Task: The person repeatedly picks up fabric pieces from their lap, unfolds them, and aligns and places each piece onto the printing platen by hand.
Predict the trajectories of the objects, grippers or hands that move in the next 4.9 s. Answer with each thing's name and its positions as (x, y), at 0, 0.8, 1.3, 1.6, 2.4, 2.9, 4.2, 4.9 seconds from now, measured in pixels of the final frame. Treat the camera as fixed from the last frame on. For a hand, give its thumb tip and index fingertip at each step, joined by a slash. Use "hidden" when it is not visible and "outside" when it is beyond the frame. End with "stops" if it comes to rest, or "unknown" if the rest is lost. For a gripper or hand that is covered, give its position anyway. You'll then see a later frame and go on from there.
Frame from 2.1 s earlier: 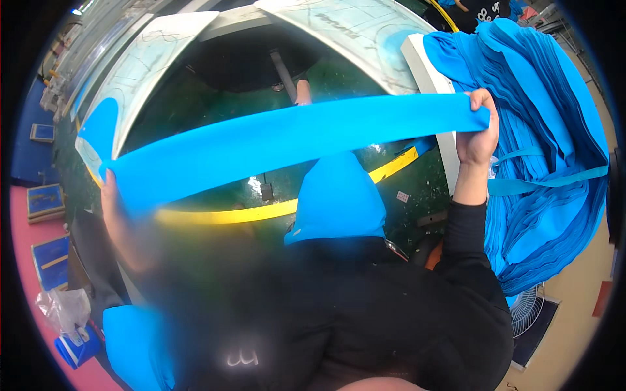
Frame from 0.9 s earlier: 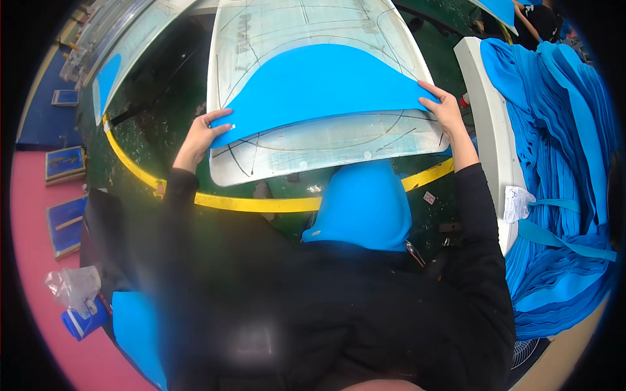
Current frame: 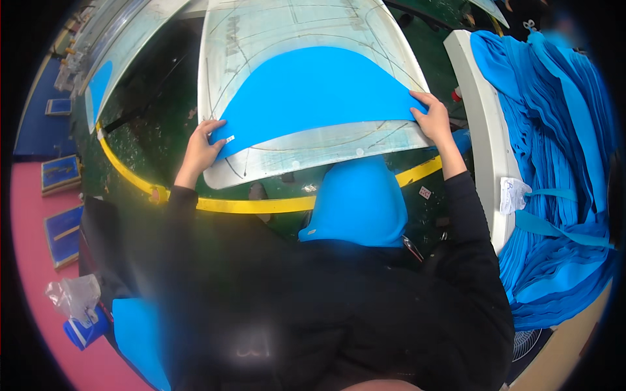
blue fabric piece: (315, 86) (303, 102) stops
blue fabric piece: hidden (343, 206) (359, 195) (348, 193) (377, 212) (306, 195) (307, 235) (359, 86)
left hand: (224, 141)/(227, 123) (319, 199)/(316, 192) (325, 217)/(322, 203) (309, 196)/(308, 195) (353, 246)/(359, 233) (171, 206)/(179, 194) (130, 239)/(134, 222) (175, 79)/(183, 67)
right hand: (414, 110)/(412, 93) (351, 207)/(349, 203) (330, 210)/(333, 207) (337, 212)/(340, 209) (442, 206)/(442, 199) (455, 200)/(444, 188) (450, 194)/(446, 176) (513, 86)/(507, 70)

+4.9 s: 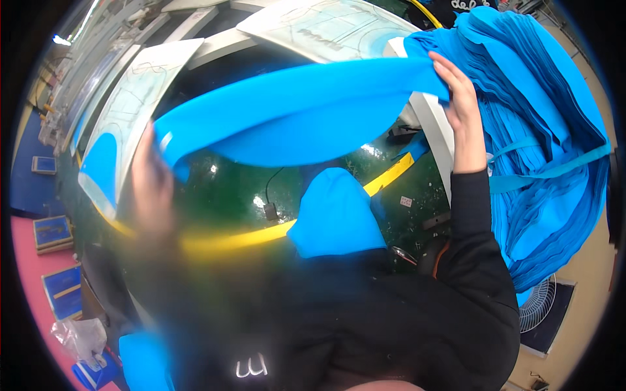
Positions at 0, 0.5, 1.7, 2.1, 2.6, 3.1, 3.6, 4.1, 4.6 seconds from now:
blue fabric piece: (298, 109) (262, 46) (270, 124) stops
blue fabric piece: hidden hidden hidden hidden hidden (326, 223) (323, 208) (314, 208) (328, 227)
left hand: (151, 131)/(156, 121) (162, 88)/(164, 78) (205, 186)/(201, 167) (203, 185)/(199, 166) (228, 184)/(217, 160) (288, 226)/(282, 212) (299, 247)/(298, 229) (281, 230)/(285, 230) (325, 239)/(322, 240)
right hand: (437, 66)/(430, 54) (364, 25)/(358, 15) (356, 119)/(350, 105) (356, 118)/(352, 105) (323, 133)/(316, 112) (326, 197)/(323, 189) (301, 241)/(305, 235) (309, 234)/(310, 229) (323, 255)/(321, 214)

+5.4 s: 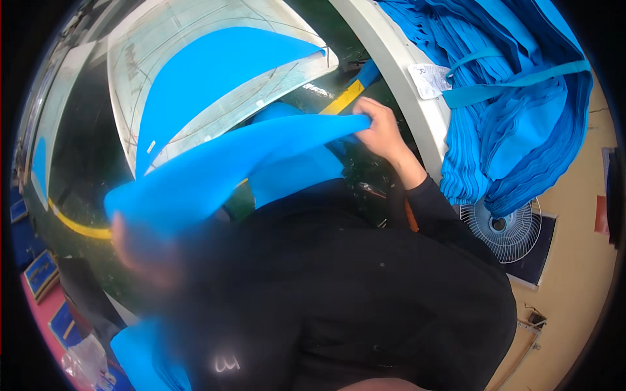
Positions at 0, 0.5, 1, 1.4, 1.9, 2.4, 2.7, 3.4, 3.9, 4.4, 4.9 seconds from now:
blue fabric piece: (230, 161) (194, 204) (147, 220) (122, 207) (86, 176) (136, 126) (202, 52) (211, 51) (216, 64) (220, 63) (215, 66)
left hand: (120, 209)/(127, 182) (78, 256)/(78, 236) (118, 243)/(115, 208) (83, 273)/(83, 209) unknown
right hand: (357, 124)/(364, 121) (313, 182)/(314, 175) (231, 241)/(194, 200) (203, 221)/(194, 198) (200, 157)/(191, 148) (299, 45)/(293, 40) outside (308, 21)/(301, 18) (318, 49)/(311, 41) (319, 50)/(313, 41) (321, 71)/(314, 60)

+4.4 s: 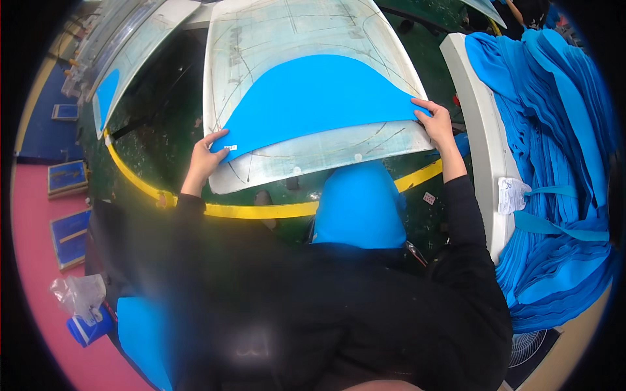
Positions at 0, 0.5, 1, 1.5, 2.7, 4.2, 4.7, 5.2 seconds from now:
blue fabric piece: hidden hidden (336, 212) (353, 195) (376, 205) (336, 179) (328, 198) (319, 161)
left hand: (228, 152)/(229, 132) (252, 171)/(255, 165) (313, 210)/(313, 207) (321, 221)/(319, 206) (353, 200)/(344, 212) (220, 195)/(230, 183) (198, 208)/(203, 197) (175, 175)/(166, 144)
right hand: (415, 114)/(412, 101) (413, 140)/(410, 126) (344, 208)/(340, 203) (324, 212)/(326, 212) (426, 209)/(427, 204) (475, 181)/(470, 162) (483, 181)/(478, 163) (496, 121)/(476, 109)

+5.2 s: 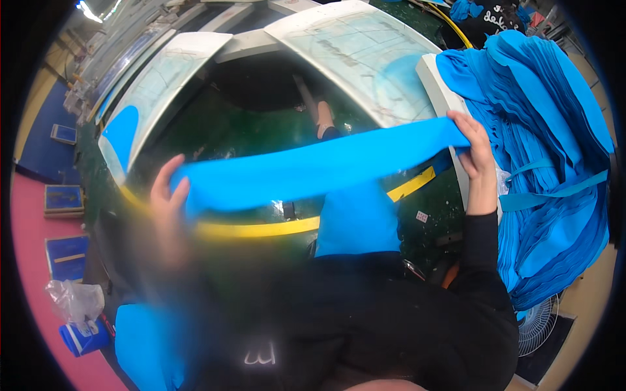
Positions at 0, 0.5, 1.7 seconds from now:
blue fabric piece: (318, 166) (297, 59) (309, 120)
left hand: (188, 182)/(179, 157) (206, 98)/(206, 81) (234, 170)/(233, 151)
right hand: (464, 118)/(446, 113) (403, 45)/(398, 36) (393, 128)/(389, 116)

